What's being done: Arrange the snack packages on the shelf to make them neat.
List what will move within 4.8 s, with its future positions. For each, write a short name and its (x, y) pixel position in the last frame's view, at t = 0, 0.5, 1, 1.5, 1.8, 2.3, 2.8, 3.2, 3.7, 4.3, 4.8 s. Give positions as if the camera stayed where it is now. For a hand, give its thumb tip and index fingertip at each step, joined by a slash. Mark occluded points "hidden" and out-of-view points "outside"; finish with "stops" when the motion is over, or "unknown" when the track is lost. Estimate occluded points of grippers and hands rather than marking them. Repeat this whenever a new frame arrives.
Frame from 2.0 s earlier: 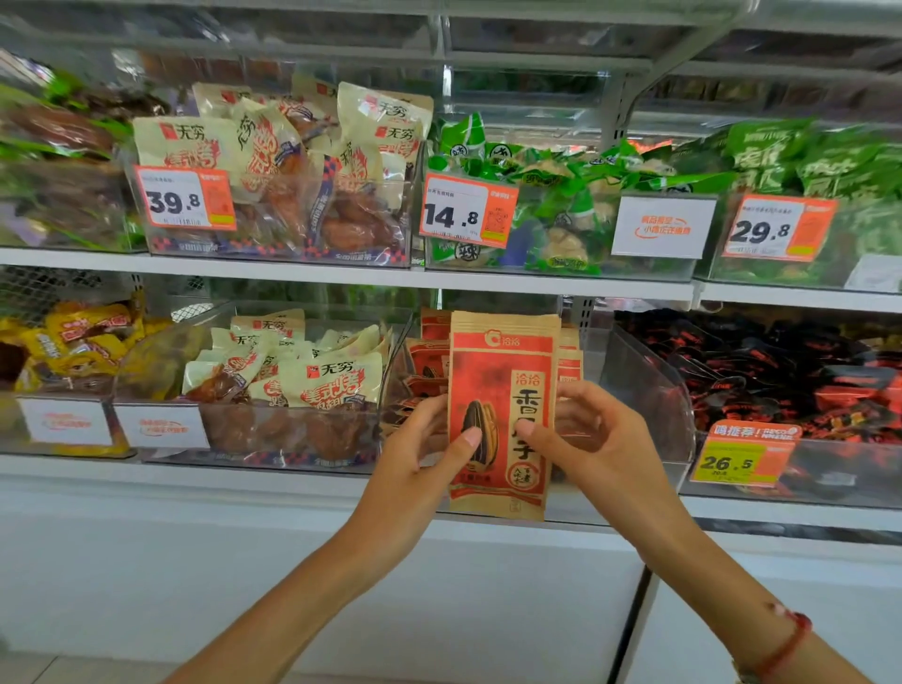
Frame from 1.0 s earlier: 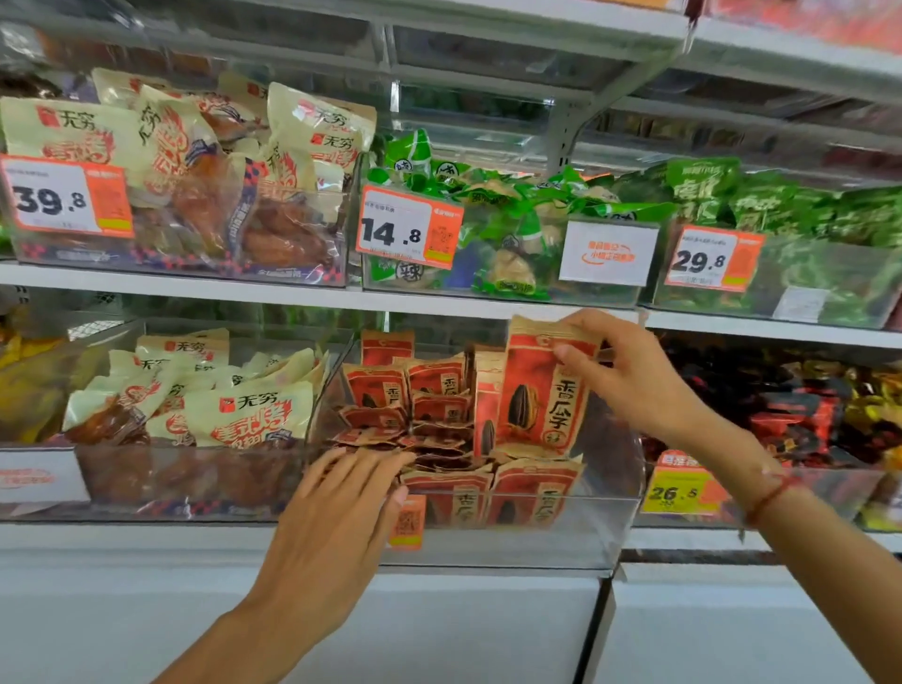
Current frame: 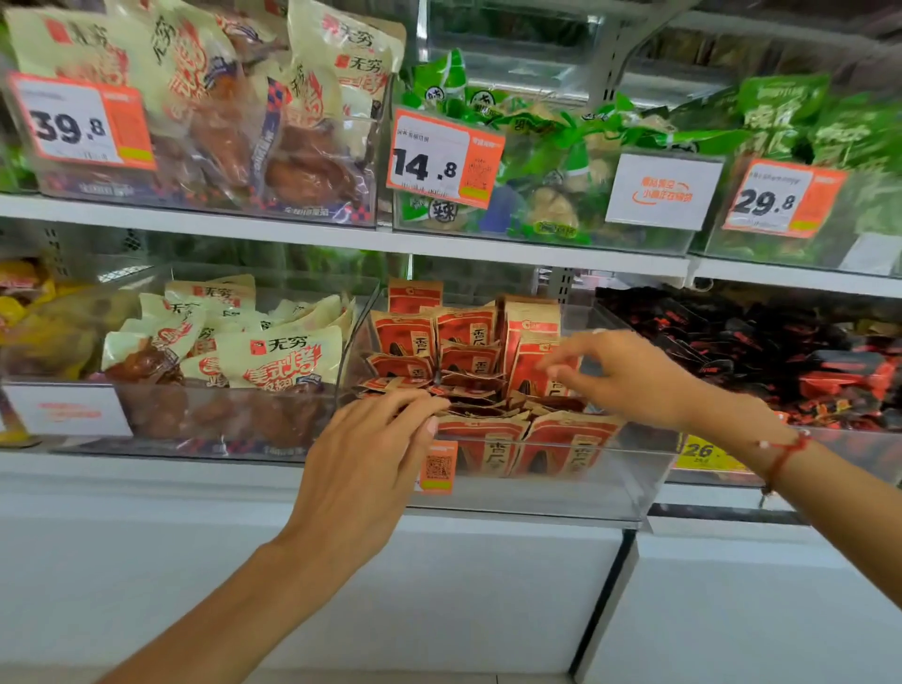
red and tan sunflower seed packet: hidden (530, 333) (570, 282) (473, 461) (462, 455) (492, 463) (459, 408) (443, 440) (474, 494) (459, 445) (435, 425)
left hand: (428, 418)/(443, 407) (432, 418)/(449, 410) (410, 375)/(420, 359) (468, 440)/(454, 412) (452, 422)/(457, 416) (466, 466)/(473, 449) (435, 420)/(449, 403) (491, 427)/(436, 385) (483, 478)/(480, 434) (457, 421)/(477, 415) (436, 403)/(438, 379)
right hand: (547, 363)/(533, 361) (554, 341)/(537, 339) (658, 240)/(655, 177) (516, 385)/(518, 345) (521, 389)/(515, 359) (541, 394)/(529, 400) (492, 435)/(476, 399) (423, 527)/(465, 436) (496, 419)/(474, 396) (484, 437)/(463, 407) (447, 465)/(448, 435)

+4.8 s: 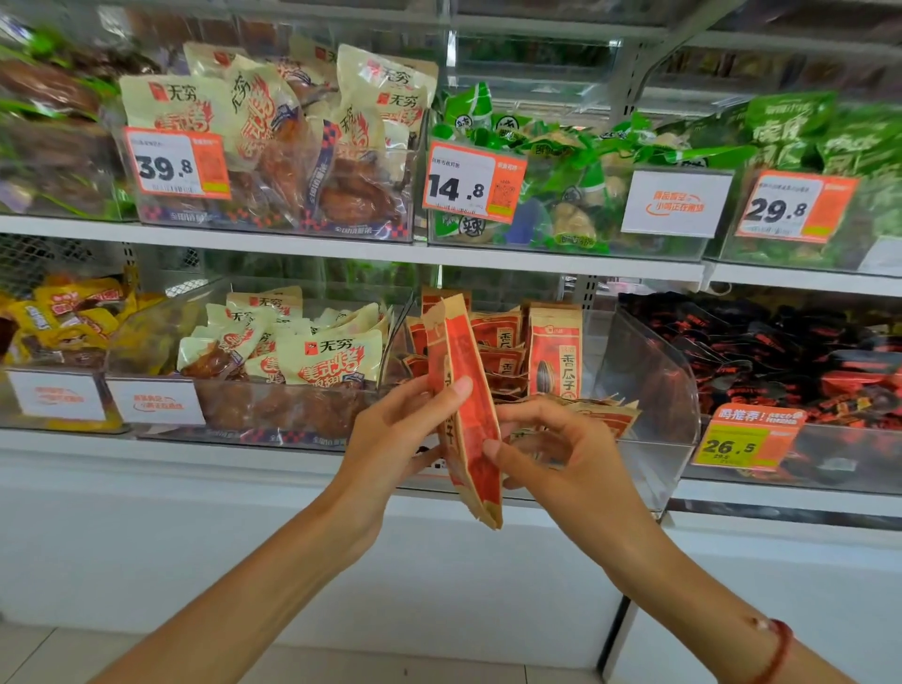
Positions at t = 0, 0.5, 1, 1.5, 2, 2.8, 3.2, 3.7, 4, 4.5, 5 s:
red and tan sunflower seed packet: (467, 409) (481, 370) (486, 376) (485, 391) (507, 457) (449, 389) (476, 381) (505, 351) (459, 386) (495, 412) (491, 419)
left hand: (467, 388)/(468, 373) (475, 372)/(434, 355) (474, 393)/(468, 374) (507, 390)/(491, 377) (526, 460)/(526, 415) (461, 386)/(455, 361) (454, 391)/(438, 365) (486, 386)/(476, 347) (455, 377)/(481, 376) (454, 385)/(476, 378) (463, 409)/(487, 394)
right hand: (477, 442)/(477, 416) (518, 399)/(504, 374) (477, 442)/(516, 353) (480, 460)/(484, 402) (531, 393)/(508, 377) (474, 447)/(466, 413) (519, 413)/(510, 393) (520, 392)/(530, 352) (480, 434)/(484, 385) (522, 399)/(514, 377) (468, 438)/(502, 382)

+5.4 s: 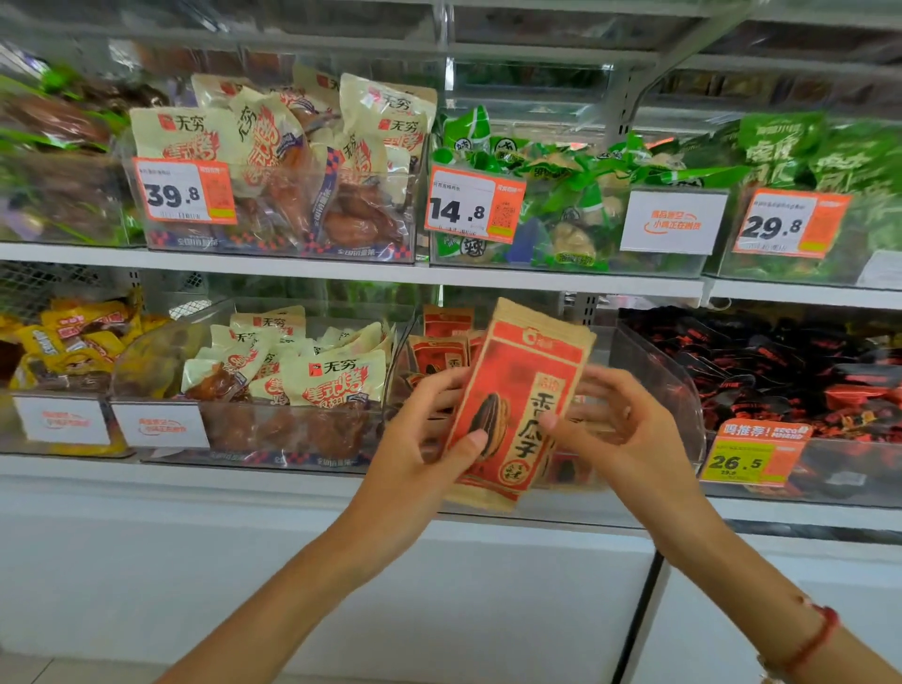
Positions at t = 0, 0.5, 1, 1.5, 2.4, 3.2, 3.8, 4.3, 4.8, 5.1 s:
red and tan sunflower seed packet: (517, 405) (582, 337) (585, 351) (564, 388) (565, 375) (568, 384) (572, 395) stops
red and tan sunflower seed packet: (555, 357) (555, 357) (555, 357) (555, 357) (555, 357) (530, 383) (479, 484) (490, 458) (469, 415) (467, 449)
left hand: (490, 423)/(481, 365) (455, 386)/(467, 351) (474, 407)/(482, 425) (472, 411)/(474, 419) (477, 414)/(468, 406) (436, 382)/(468, 369) (464, 435)/(474, 443) (458, 431)/(467, 438) (447, 402)/(438, 386) (508, 422)/(467, 386)
right hand: (546, 416)/(559, 366) (633, 319)/(640, 309) (588, 311)/(584, 312) (567, 361)/(558, 360) (568, 340)/(564, 333) (576, 339)/(570, 334) (525, 425)/(514, 434) (524, 448)/(514, 432) (488, 468)/(496, 407) (467, 518)/(488, 448)

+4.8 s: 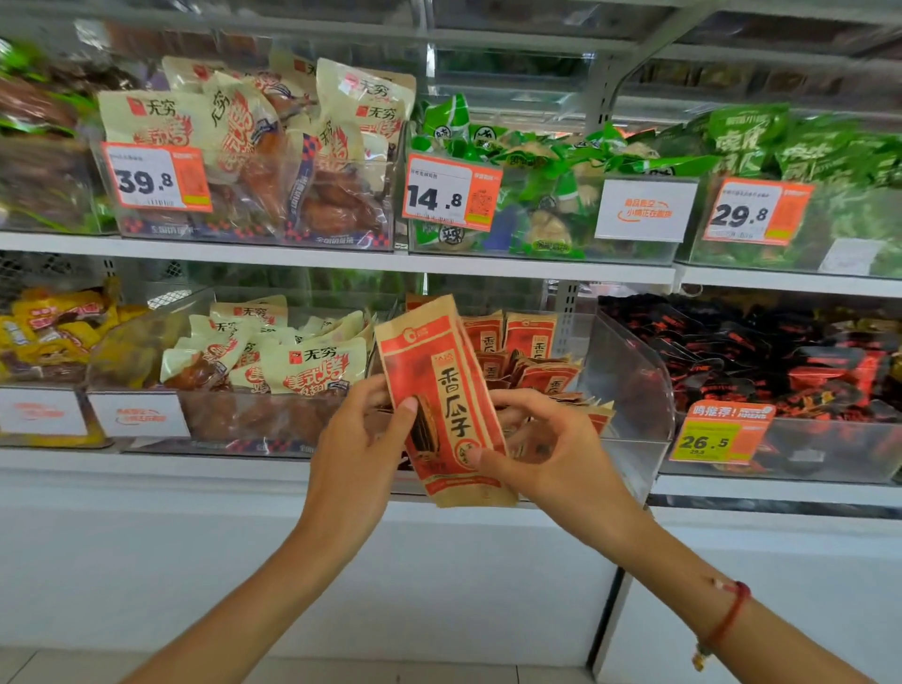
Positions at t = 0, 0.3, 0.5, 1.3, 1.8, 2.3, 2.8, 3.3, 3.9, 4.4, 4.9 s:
red and tan sunflower seed packet: (444, 402) (441, 434) (445, 465) (425, 406) (446, 393) (449, 390) (447, 400) (485, 466) (441, 399) (464, 367) (433, 391)
left hand: (422, 389)/(415, 374) (479, 406)/(443, 374) (471, 425)/(451, 398) (420, 385)/(418, 367) (440, 379)/(414, 357) (440, 398)/(442, 381) (439, 381)/(461, 378) (501, 438)/(487, 407) (449, 386)/(413, 365) (421, 382)/(406, 365) (419, 384)/(434, 386)
right hand: (462, 452)/(470, 394) (442, 500)/(463, 433) (467, 447)/(458, 430) (455, 453)/(446, 414) (466, 429)/(467, 398) (466, 434)/(499, 363) (450, 476)/(458, 406) (503, 399)/(482, 388) (470, 431)/(472, 393) (499, 397)/(505, 358) (425, 446)/(437, 393)

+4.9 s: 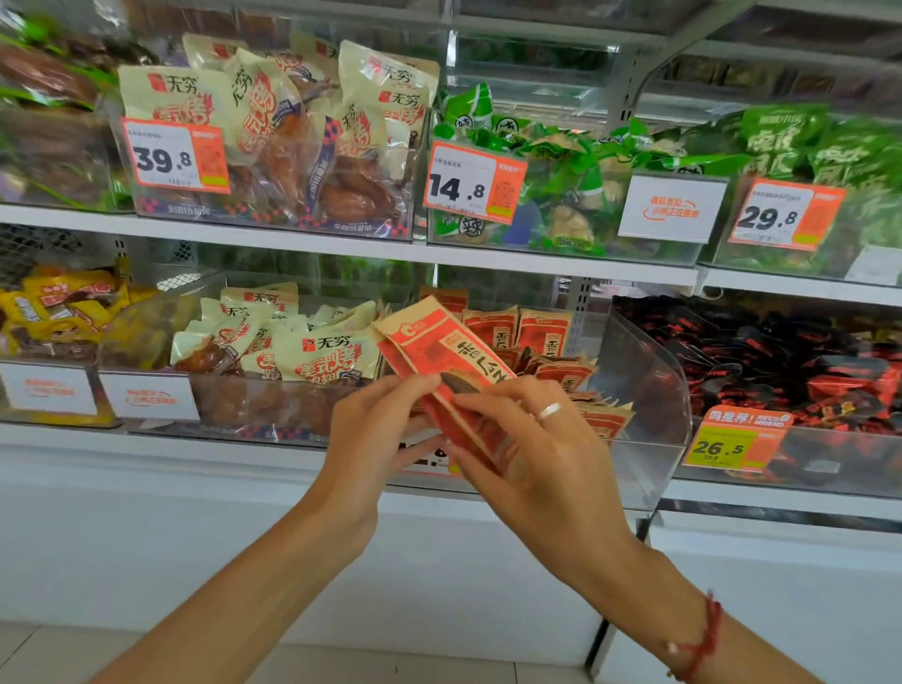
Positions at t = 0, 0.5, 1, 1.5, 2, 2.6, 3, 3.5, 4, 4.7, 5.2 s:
red and tan sunflower seed packet: (454, 384) (471, 375) (530, 367) (608, 288) (564, 325) (548, 365) (552, 361) (554, 370) stops
red and tan sunflower seed packet: (543, 333) (543, 333) (543, 333) (543, 333) (543, 333) (543, 333) (543, 333) (544, 347) (529, 338) (577, 266) (511, 444)
left hand: (439, 376)/(453, 378) (447, 394)/(478, 373) (484, 399)/(473, 360) (484, 393)/(482, 350) (463, 407)/(472, 399) (472, 406)/(477, 406) (471, 407)/(478, 405) (471, 408)/(477, 407) (452, 401)/(469, 398) (454, 386)/(457, 364) (495, 426)/(492, 407)
right hand: (445, 439)/(458, 385) (486, 413)/(492, 366) (540, 390)/(560, 334) (643, 294)/(657, 264) (572, 307)/(570, 292) (554, 356)/(550, 356) (569, 338)/(557, 339) (556, 367)/(551, 370) (541, 357)/(530, 358) (628, 257)/(610, 238) (523, 384)/(515, 371)

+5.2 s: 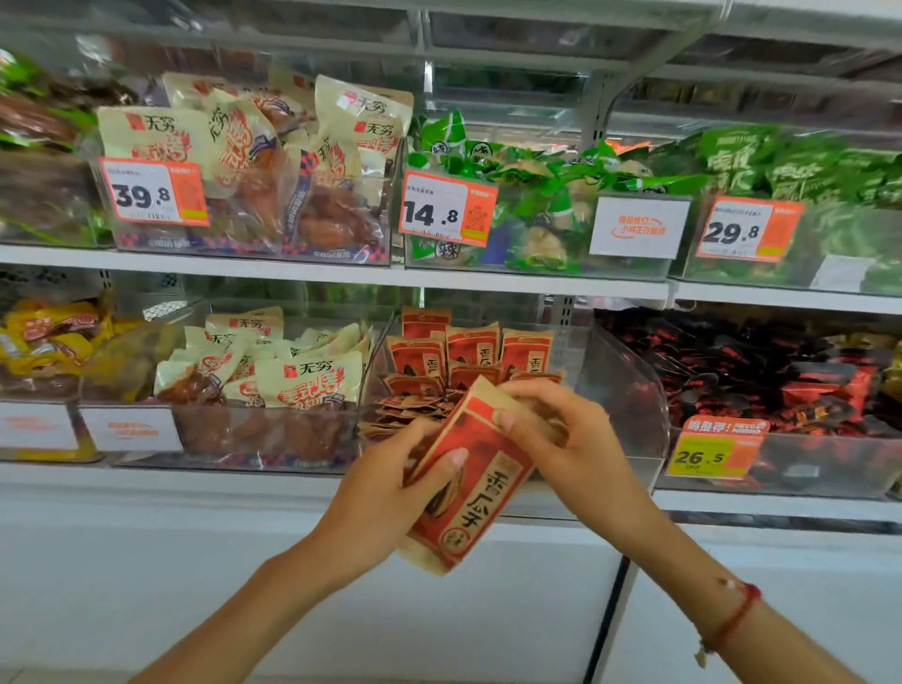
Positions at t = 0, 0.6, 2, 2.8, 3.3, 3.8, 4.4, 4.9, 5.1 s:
red and tan sunflower seed packet: (468, 475) (481, 466) (477, 515) (421, 407) (468, 412) (447, 409) (448, 478) (463, 460) (425, 410)
left hand: (469, 449)/(469, 430) (467, 459)/(473, 435) (489, 489)/(490, 440) (421, 403)/(401, 360) (439, 418)/(419, 382) (444, 414)/(437, 394) (470, 464)/(468, 420) (475, 444)/(478, 409) (430, 391)/(444, 391)
right hand: (496, 406)/(488, 393) (519, 426)/(503, 427) (501, 440)/(477, 440) (464, 462)/(447, 443) (502, 417)/(491, 387) (434, 484)/(476, 370) (483, 430)/(461, 398) (487, 425)/(463, 396) (458, 464)/(443, 417)

